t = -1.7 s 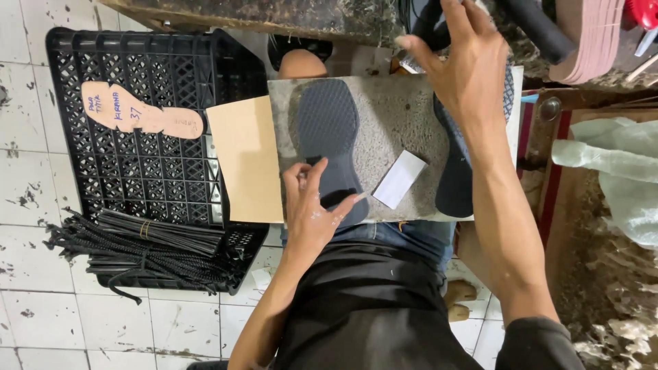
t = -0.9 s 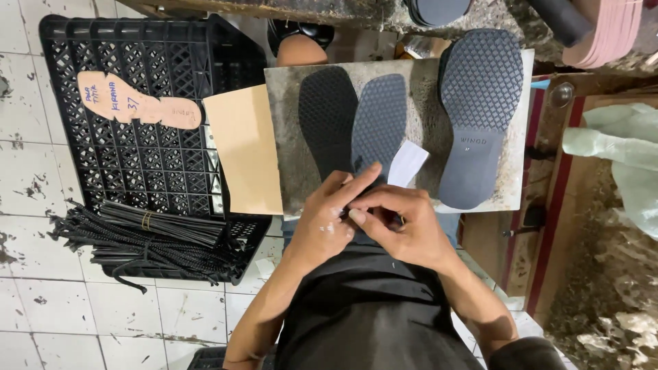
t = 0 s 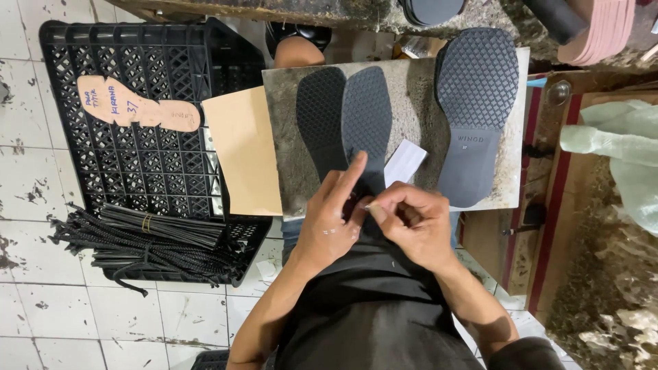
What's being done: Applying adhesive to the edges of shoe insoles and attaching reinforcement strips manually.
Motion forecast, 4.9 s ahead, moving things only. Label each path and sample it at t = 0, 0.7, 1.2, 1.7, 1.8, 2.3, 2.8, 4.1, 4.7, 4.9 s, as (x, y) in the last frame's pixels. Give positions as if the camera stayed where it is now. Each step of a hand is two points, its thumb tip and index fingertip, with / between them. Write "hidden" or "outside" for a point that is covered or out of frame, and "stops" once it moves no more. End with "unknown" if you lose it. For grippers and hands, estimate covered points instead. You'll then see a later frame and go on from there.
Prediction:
dark grey rubber sole: (366, 144) (391, 151) (391, 151) (391, 148) (391, 148) (382, 133) outside (442, 10) stops
dark grey rubber sole: (322, 128) (322, 128) (322, 128) (322, 128) (322, 128) (322, 128) (322, 128) (355, 131) (358, 132) (363, 142)
left hand: (367, 197)/(362, 156) (367, 216)/(371, 169) (369, 215)/(374, 170) (371, 214)/(376, 171) (371, 212)/(376, 172) (372, 202)/(359, 155) (359, 184)/(342, 153) (366, 178)/(361, 145) (368, 178)/(363, 145) (366, 200)/(350, 142)
right hand: (371, 208)/(372, 207) (396, 198)/(388, 203) (394, 196)/(391, 202) (392, 196)/(391, 201) (391, 196)/(391, 200) (389, 178)/(403, 157) (390, 12)/outside (352, 205)/(348, 204) (353, 204)/(356, 207) (372, 193)/(373, 198)

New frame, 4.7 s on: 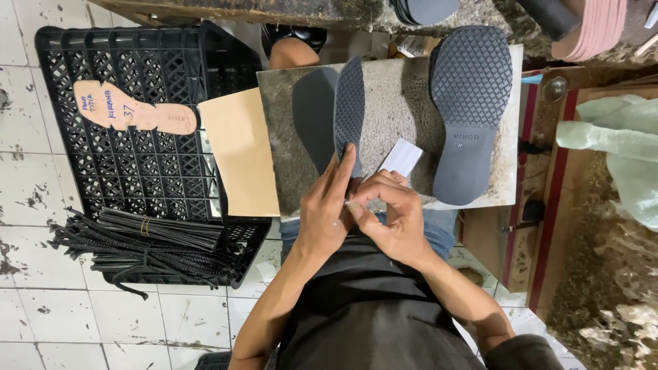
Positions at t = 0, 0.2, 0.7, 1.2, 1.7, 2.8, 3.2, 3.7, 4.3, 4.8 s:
dark grey rubber sole: (349, 134) (354, 143) (367, 146) (372, 146) (375, 146) outside (431, 18) stops
dark grey rubber sole: (314, 125) (314, 125) (314, 125) (314, 125) (314, 125) (314, 125) (324, 129) (339, 135) (346, 140) (343, 139)
left hand: (362, 179)/(356, 147) (361, 201)/(343, 144) (358, 212)/(360, 152) (360, 214)/(364, 157) (360, 215)/(365, 161) (357, 172)/(327, 139) (342, 170)/(322, 142) (355, 174)/(362, 156) (360, 170)/(366, 159) (354, 172)/(344, 146)
right hand: (347, 205)/(350, 208) (366, 194)/(366, 199) (373, 194)/(375, 200) (375, 195)/(377, 200) (376, 194)/(379, 200) (392, 4)/outside (370, 141)/(369, 119) (367, 208)/(365, 198) (363, 203)/(358, 205) (366, 199)/(362, 198)

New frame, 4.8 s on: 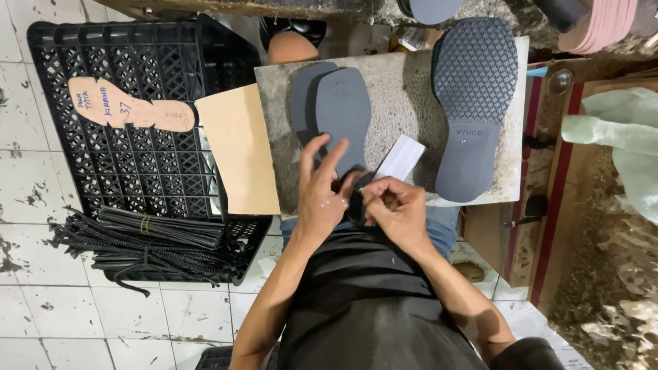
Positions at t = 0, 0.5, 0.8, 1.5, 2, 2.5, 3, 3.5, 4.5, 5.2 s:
dark grey rubber sole: (344, 139) (363, 148) (346, 153) (344, 149) (370, 147) (373, 147) (371, 146) (375, 150) (421, 123) (492, 99)
dark grey rubber sole: (302, 111) (302, 111) (302, 111) (302, 111) (302, 111) (302, 111) (302, 111) (302, 111) (302, 111) (333, 136)
left hand: (355, 169)/(344, 143) (358, 199)/(349, 151) (335, 179)/(330, 154) (359, 212)/(348, 169) (361, 217)/(355, 171) (366, 216)/(361, 174) (368, 216)/(361, 174) (370, 211)/(366, 175) (366, 188)/(350, 153) (350, 162)/(315, 132)
right hand: (367, 197)/(363, 196) (379, 187)/(374, 189) (389, 186)/(386, 187) (376, 193)/(375, 196) (380, 204)/(371, 205) (388, 203)/(379, 204) (388, 202)/(380, 203) (388, 202)/(382, 203) (446, 158)/(456, 136) (450, 150)/(509, 103)

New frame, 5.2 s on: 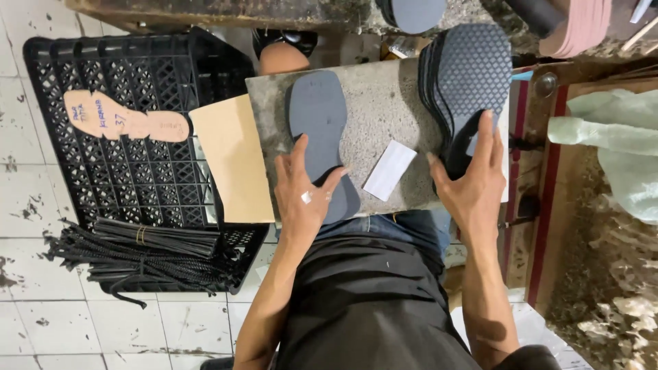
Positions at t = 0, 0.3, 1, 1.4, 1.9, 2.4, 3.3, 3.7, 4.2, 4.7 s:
dark grey rubber sole: (473, 103) (497, 114) stops
dark grey rubber sole: (322, 142) (367, 146) (437, 126) (436, 128) (426, 144) (394, 166) (407, 174) (408, 173) (406, 174) (397, 168)
left hand: (341, 167)/(306, 138) (360, 183)/(352, 154) (401, 175)/(407, 150) (398, 178)/(407, 157) (394, 192)/(394, 154) (365, 182)/(371, 163) (388, 233)/(390, 182) (389, 222)/(391, 179) (380, 217)/(383, 201) (394, 208)/(389, 175)
right hand: (437, 153)/(490, 106) (440, 155)/(499, 119) (403, 229)/(397, 227) (397, 228)/(398, 231) (409, 217)/(409, 223) (431, 204)/(427, 205) (407, 214)/(400, 214) (409, 215)/(402, 214) (405, 214)/(399, 215) (405, 217)/(434, 186)

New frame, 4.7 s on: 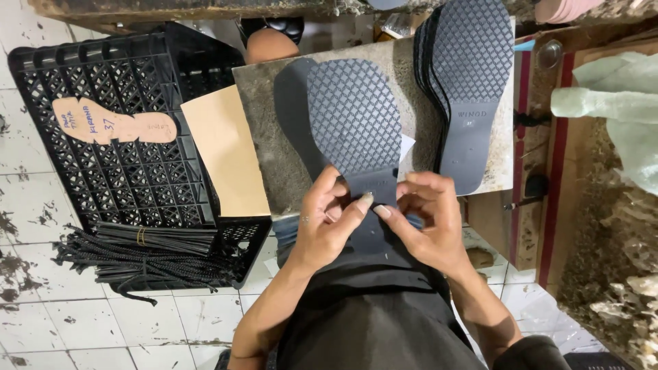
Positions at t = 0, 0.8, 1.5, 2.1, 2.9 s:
dark grey rubber sole: (362, 159) (467, 89) stops
dark grey rubber sole: (294, 118) (294, 118) (354, 152) (366, 150) (368, 149)
left hand: (372, 199)/(365, 165) (346, 153)/(300, 122) (355, 216)/(347, 165) (358, 214)/(358, 176) (357, 211)/(361, 178)
right hand: (385, 208)/(413, 174) (437, 153)/(503, 115) (372, 205)/(367, 204) (382, 200)/(378, 201) (378, 195)/(379, 197)

